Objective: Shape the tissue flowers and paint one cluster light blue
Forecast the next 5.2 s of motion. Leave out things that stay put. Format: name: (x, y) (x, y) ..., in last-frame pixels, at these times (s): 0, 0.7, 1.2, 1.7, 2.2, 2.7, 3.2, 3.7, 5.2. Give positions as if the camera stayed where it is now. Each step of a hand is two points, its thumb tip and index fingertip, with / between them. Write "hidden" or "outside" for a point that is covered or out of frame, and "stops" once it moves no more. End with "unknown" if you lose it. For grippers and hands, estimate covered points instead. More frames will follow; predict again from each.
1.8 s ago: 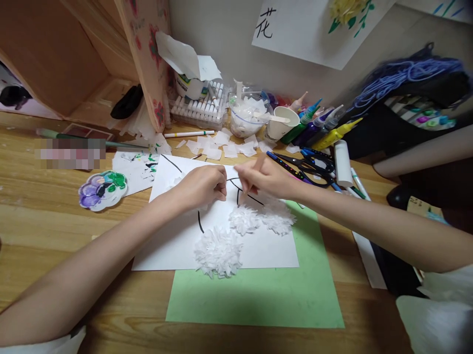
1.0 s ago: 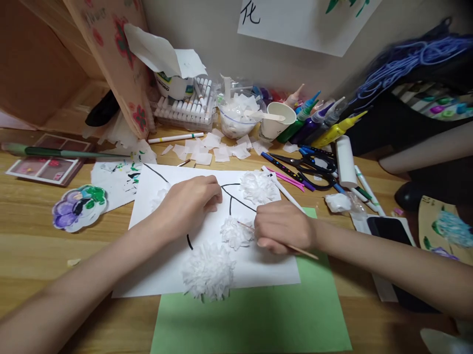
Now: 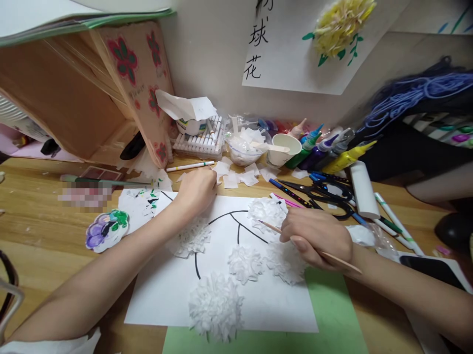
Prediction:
wooden craft stick: (312, 248) (281, 232) (275, 237) (267, 233) (276, 235) (268, 237) (278, 240) (275, 240) (258, 253)
left hand: (211, 183)/(212, 188) (244, 240)/(243, 248) (234, 230)/(237, 236) (230, 227)/(235, 236) (230, 227)/(236, 236) (237, 230)/(237, 238) (240, 238)/(240, 243) (240, 232)/(239, 239) (232, 232)/(238, 237)
right hand: (294, 240)/(285, 248) (274, 214)/(269, 239) (264, 221)/(263, 245) (250, 222)/(256, 250) (264, 218)/(264, 244) (250, 228)/(257, 250) (278, 220)/(269, 247) (269, 224)/(264, 249) (267, 244)/(268, 263)

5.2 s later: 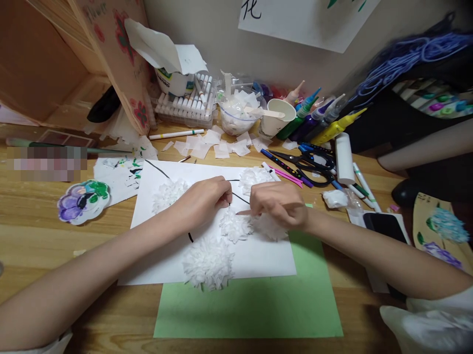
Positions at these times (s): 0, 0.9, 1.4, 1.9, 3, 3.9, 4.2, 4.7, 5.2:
wooden craft stick: (250, 212) (253, 204) (270, 195) (282, 129) (269, 180) (288, 183) (270, 188) (263, 198) (267, 187)
left hand: (223, 199)/(229, 204) (224, 198)/(227, 204) (224, 199)/(229, 202) (202, 170)/(206, 168) (237, 189)/(237, 192) (238, 207)/(240, 212) (235, 197)/(235, 202) (231, 196)/(232, 200) (227, 195)/(233, 199)
right hand: (260, 201)/(259, 221) (247, 195)/(251, 215) (261, 178)/(255, 208) (273, 134)/(259, 137) (257, 195)/(259, 199) (298, 157)/(276, 190) (272, 169)/(258, 196) (251, 192)/(247, 214) (267, 169)/(254, 197)

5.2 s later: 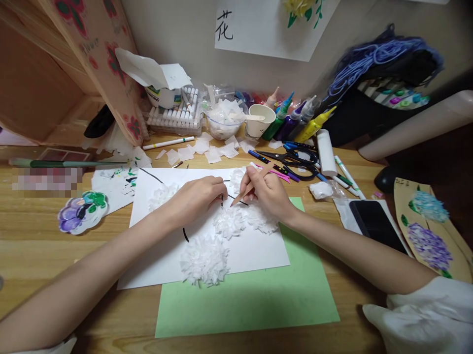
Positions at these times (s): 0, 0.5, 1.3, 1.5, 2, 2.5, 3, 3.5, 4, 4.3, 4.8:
wooden craft stick: (252, 184) (251, 185) (254, 192) (253, 190) (249, 195) (295, 212) (272, 230) (272, 251) (327, 239) (341, 237) (363, 229)
white sheet with tissue flowers: (205, 224) (205, 224) (205, 224) (205, 224) (205, 224) (205, 224) (205, 224) (205, 224) (207, 220) (207, 227) (193, 180)
left hand: (218, 196)/(225, 199) (218, 196)/(225, 200) (219, 196)/(224, 200) (218, 197)/(224, 200) (221, 195)/(224, 200) (218, 196)/(226, 199) (220, 200)/(226, 201) (216, 203)/(225, 205) (174, 179)/(174, 173) (167, 178)/(163, 177) (102, 140)/(111, 145)
right hand: (249, 167)/(242, 194) (246, 167)/(241, 195) (244, 182)/(240, 207) (246, 178)/(242, 205) (237, 189)/(237, 212) (289, 199)/(265, 222) (269, 216)/(256, 235) (277, 243)/(263, 254) (318, 232)/(300, 224) (336, 228)/(317, 222) (355, 223)/(332, 212)

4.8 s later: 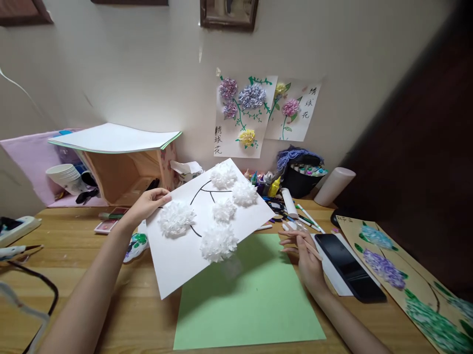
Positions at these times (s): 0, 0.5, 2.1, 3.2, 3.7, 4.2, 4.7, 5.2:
wooden craft stick: (305, 242) hidden hidden hidden hidden (265, 208) (273, 205) hidden
white sheet with tissue flowers: (207, 218) (240, 238) (257, 213) (268, 239) (233, 238) (196, 272) (241, 260) (242, 268)
thin blue paintbrush: hidden hidden hidden (180, 236) (180, 236) (180, 236) (180, 236) (178, 226)
left hand: (173, 198)/(171, 200) (202, 212)/(198, 215) (199, 232)/(205, 231) (207, 243)/(200, 226) unknown

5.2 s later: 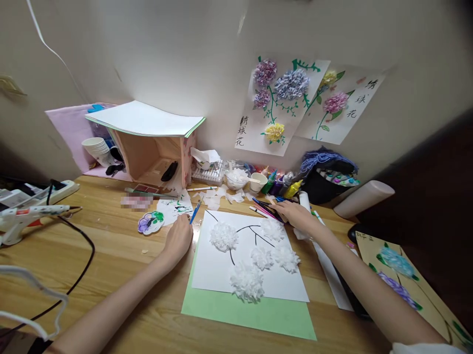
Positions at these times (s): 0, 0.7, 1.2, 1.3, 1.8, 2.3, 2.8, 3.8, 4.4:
flower-shaped paint palette: (151, 222) (151, 222) (155, 222) (155, 223) (161, 217) (159, 217) (160, 216) (164, 222) (163, 222)
thin blue paintbrush: (194, 213) (175, 213) (176, 224) (176, 224) (176, 224) (176, 224) (176, 229) (177, 211) (178, 211)
left hand: (188, 225)/(190, 220) (170, 225)/(174, 224) (160, 227)/(145, 212) (160, 231)/(144, 215) (166, 226)/(153, 203) (164, 226)/(151, 204) (165, 224)/(150, 204) (169, 231)/(155, 206) (170, 231)/(154, 206)
right hand: (284, 211)/(270, 208) (247, 215)/(235, 215) (211, 216)/(203, 221) (212, 218)/(204, 223) (216, 220)/(207, 223) (187, 204)/(191, 208) (183, 209)/(185, 212) (184, 214)/(174, 214) (187, 214)/(177, 213)

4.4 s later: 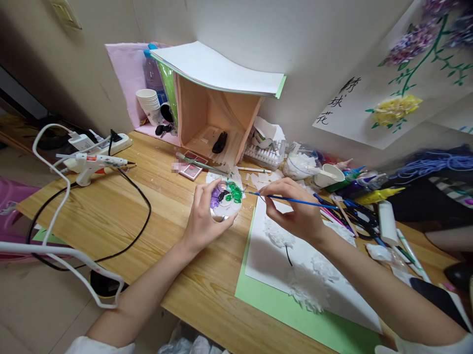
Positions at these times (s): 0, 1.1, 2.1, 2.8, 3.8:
thin blue paintbrush: (287, 199) (296, 195) (305, 179) (293, 185) (304, 197)
right hand: (267, 199)/(261, 197) (277, 199)/(271, 197) (286, 180)/(278, 183) (279, 186)/(271, 189) (286, 197)/(276, 197)

